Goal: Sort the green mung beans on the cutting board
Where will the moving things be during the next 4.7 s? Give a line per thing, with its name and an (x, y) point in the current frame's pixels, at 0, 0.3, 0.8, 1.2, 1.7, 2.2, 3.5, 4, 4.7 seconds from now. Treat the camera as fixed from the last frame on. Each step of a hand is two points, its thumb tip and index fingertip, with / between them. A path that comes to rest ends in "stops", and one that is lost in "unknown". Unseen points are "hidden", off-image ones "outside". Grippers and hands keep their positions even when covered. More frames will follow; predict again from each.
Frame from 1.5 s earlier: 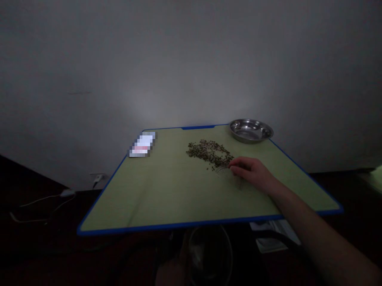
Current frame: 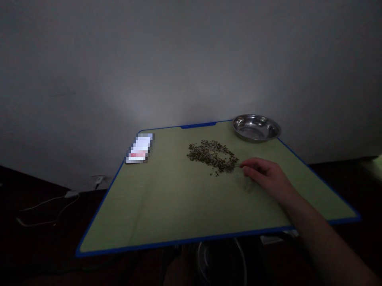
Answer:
clear plastic scraper: (245, 176) (246, 177) (241, 173) (244, 155) (198, 192) (192, 174) (249, 161) (242, 175) (247, 181)
steel bowl holding green beans: (221, 265) (219, 264) (207, 251) stops
left hand: (198, 261)/(194, 248) (196, 261)/(191, 249) (184, 244)/(190, 243) (173, 150)/(173, 153) (165, 151)/(167, 151) (163, 150)/(165, 152) (166, 153)/(168, 155) (169, 153)/(171, 155) (171, 154)/(172, 155)
right hand: (242, 169)/(240, 168) (241, 171)/(239, 170) (244, 161)/(243, 162) (245, 150)/(243, 150) (205, 188)/(201, 189) (196, 169)/(194, 169) (250, 156)/(251, 160) (239, 168)/(239, 171) (247, 174)/(248, 179)

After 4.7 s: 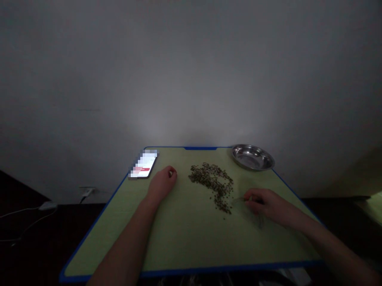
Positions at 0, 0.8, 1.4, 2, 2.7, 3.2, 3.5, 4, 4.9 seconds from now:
clear plastic scraper: (246, 209) (239, 214) (231, 207) (221, 212) (219, 183) (218, 166) (210, 176) (243, 186) (249, 204)
pile of mixed beans: (213, 182) (213, 182) (213, 182) (212, 179) (208, 177) (211, 176) (203, 175) (211, 179) (211, 179)
right hand: (247, 202)/(247, 206) (243, 207)/(240, 212) (233, 201)/(229, 203) (225, 205)/(221, 208) (220, 180)/(220, 182) (220, 163)/(218, 165) (213, 176)/(210, 177) (247, 186)/(241, 184) (255, 205)/(248, 201)

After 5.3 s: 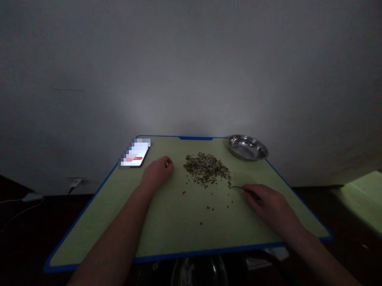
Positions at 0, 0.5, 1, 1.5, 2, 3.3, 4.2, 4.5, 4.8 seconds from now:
clear plastic scraper: (242, 191) (240, 190) (240, 188) (240, 187) (240, 188) (225, 185) (224, 186) (224, 184) (226, 182)
right hand: (248, 193)/(241, 189) (247, 192)/(241, 188) (245, 190)/(240, 185) (246, 189)/(241, 185) (246, 189)/(240, 185) (230, 187)/(225, 184) (229, 188)/(224, 184) (228, 185)/(223, 182) (230, 183)/(225, 180)

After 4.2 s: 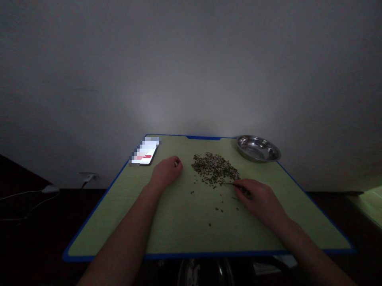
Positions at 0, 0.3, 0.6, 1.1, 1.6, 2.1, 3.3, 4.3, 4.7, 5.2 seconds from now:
clear plastic scraper: (232, 187) (232, 184) (234, 183) (232, 182) (230, 180) (228, 184) (226, 183) (218, 194) (203, 172) (180, 167)
left hand: (179, 164)/(179, 165) (180, 164)/(179, 165) (180, 164)/(180, 165) (180, 164)/(179, 166) (180, 164)/(179, 166) (180, 164)/(179, 166) (180, 164)/(179, 166) (180, 165)/(180, 166) (179, 162)/(178, 164) (168, 153)/(168, 154)
right hand: (238, 189)/(232, 185) (237, 186)/(231, 183) (239, 184)/(234, 180) (238, 184)/(232, 182) (235, 181)/(229, 180) (233, 184)/(227, 182) (231, 181)/(226, 180) (224, 193)/(218, 192) (207, 170)/(203, 170) (185, 166)/(179, 165)

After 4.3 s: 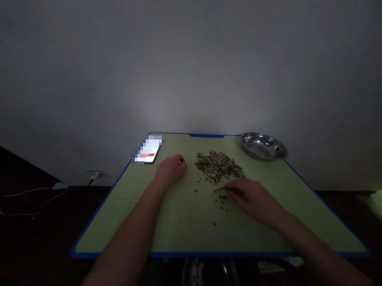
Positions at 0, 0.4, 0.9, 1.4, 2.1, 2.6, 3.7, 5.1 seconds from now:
clear plastic scraper: (223, 192) (208, 170) (183, 165) (183, 170) (186, 190) (204, 213) (192, 178) (204, 216)
left hand: (183, 163)/(183, 164) (182, 160)/(182, 162) (172, 151)/(172, 152) (172, 150)/(172, 152) (173, 151)/(173, 153) (174, 152)/(175, 153) stops
right hand: (229, 192)/(222, 191) (211, 169)/(207, 169) (189, 164)/(183, 163) (188, 168)/(182, 168) (194, 188)/(186, 192) (219, 210)/(209, 217) (200, 177)/(192, 176) (214, 215)/(208, 224)

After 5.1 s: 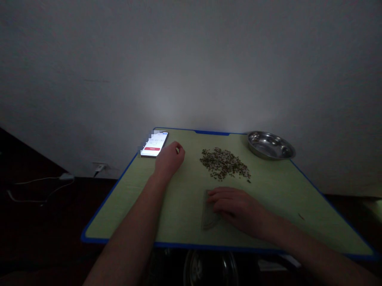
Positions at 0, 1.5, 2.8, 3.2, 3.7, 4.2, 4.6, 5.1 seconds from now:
clear plastic scraper: (209, 211) (245, 185) (228, 204) (231, 195) (226, 196) (235, 194) (236, 193) (240, 193)
steel bowl holding green beans: (210, 269) (210, 269) (210, 269) (210, 269) (210, 269) (212, 276) (216, 276) (220, 277)
left hand: (181, 149)/(181, 151) (183, 150)/(182, 151) (183, 151)/(182, 152) (185, 153)/(184, 154) (196, 278)/(209, 270) (201, 277)/(201, 251) (203, 270)/(202, 245) (194, 259)/(198, 242)
right hand: (218, 210)/(213, 218) (255, 186)/(245, 184) (241, 216)/(228, 205) (243, 199)/(234, 194) (239, 198)/(232, 196) (247, 197)/(237, 191) (247, 196)/(237, 190) (252, 196)/(242, 190)

